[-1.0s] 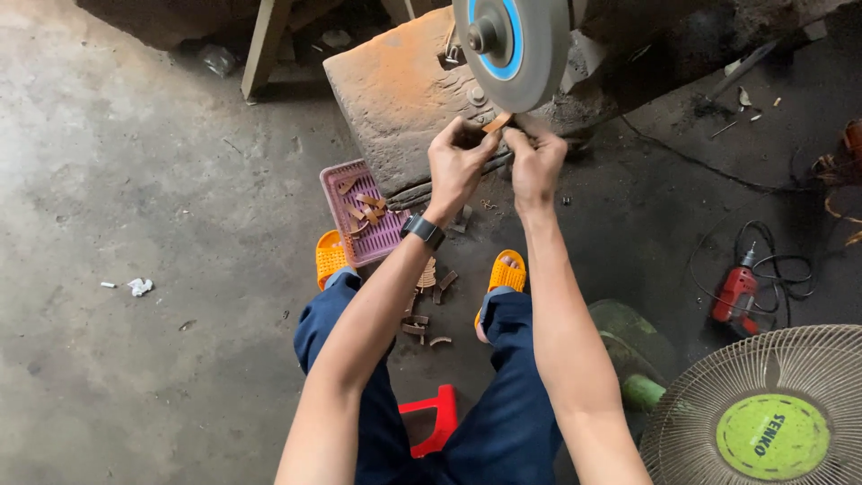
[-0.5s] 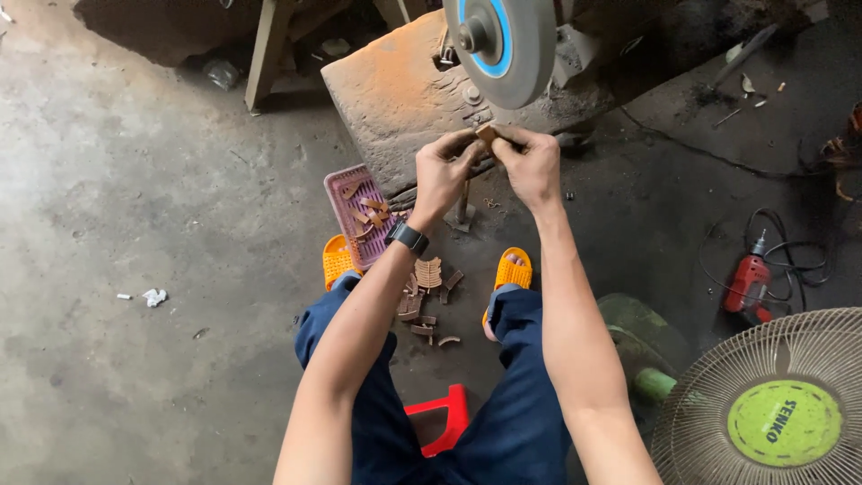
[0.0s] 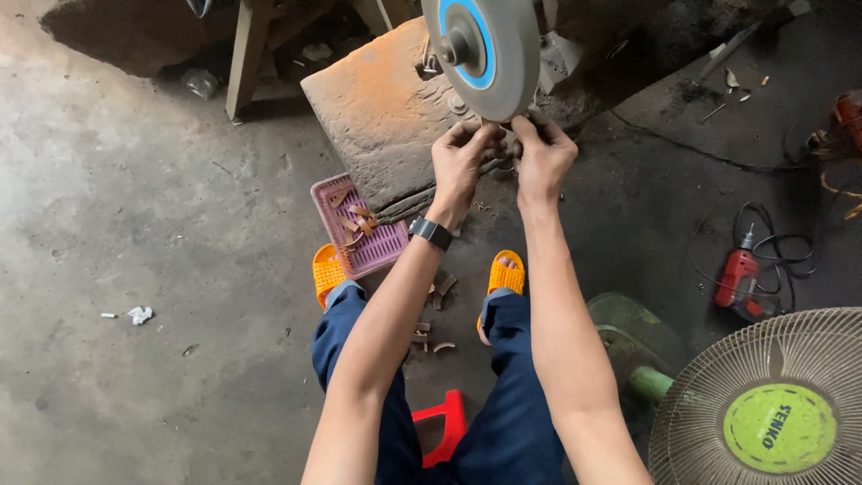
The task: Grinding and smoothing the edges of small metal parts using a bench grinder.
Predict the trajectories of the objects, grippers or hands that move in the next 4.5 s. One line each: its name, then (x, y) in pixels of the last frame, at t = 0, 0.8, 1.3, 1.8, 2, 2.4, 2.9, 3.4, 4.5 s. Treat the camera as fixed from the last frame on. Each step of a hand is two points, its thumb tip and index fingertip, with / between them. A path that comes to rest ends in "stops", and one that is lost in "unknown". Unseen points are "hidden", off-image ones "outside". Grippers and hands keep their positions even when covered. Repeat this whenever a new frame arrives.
small curved brown metal piece: (493, 124) (482, 125) (478, 127) (474, 130) (476, 131) (480, 131) (475, 212) hidden hidden
stack of curved brown metal pieces: (422, 282) (422, 282) (422, 282) (422, 282) (422, 282) (422, 282) (422, 282) hidden (439, 251)
left hand: (495, 125)/(491, 129) (489, 130)/(476, 134) (484, 129)/(474, 132) (481, 139)/(467, 140) (484, 134)/(471, 137) (487, 137)/(473, 139) (436, 210)/(429, 198) (371, 211)/(372, 203) (440, 283)/(393, 243)
right hand: (513, 117)/(514, 116) (501, 124)/(496, 123) (493, 123)/(488, 117) (487, 137)/(485, 120) (493, 136)/(489, 116) (493, 141)/(491, 121) (477, 170)/(477, 187) (395, 294)/(398, 294) (424, 275)/(441, 267)

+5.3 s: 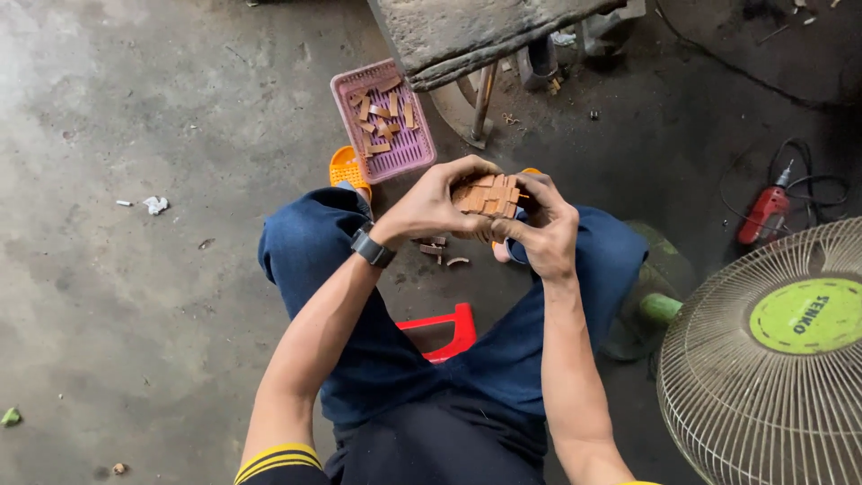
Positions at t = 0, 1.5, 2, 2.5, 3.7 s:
stack of curved brown metal pieces: (488, 195) (494, 226) (493, 233) (480, 198) (627, 170)
left hand: (492, 230)/(502, 175) (494, 223)/(505, 195) (483, 221)/(498, 216) (468, 183)/(492, 188) (459, 182)/(460, 169)
right hand: (488, 226)/(511, 181) (510, 193)/(501, 196) (491, 176)/(503, 213) (509, 127)/(522, 161) (654, 68)/(653, 106)

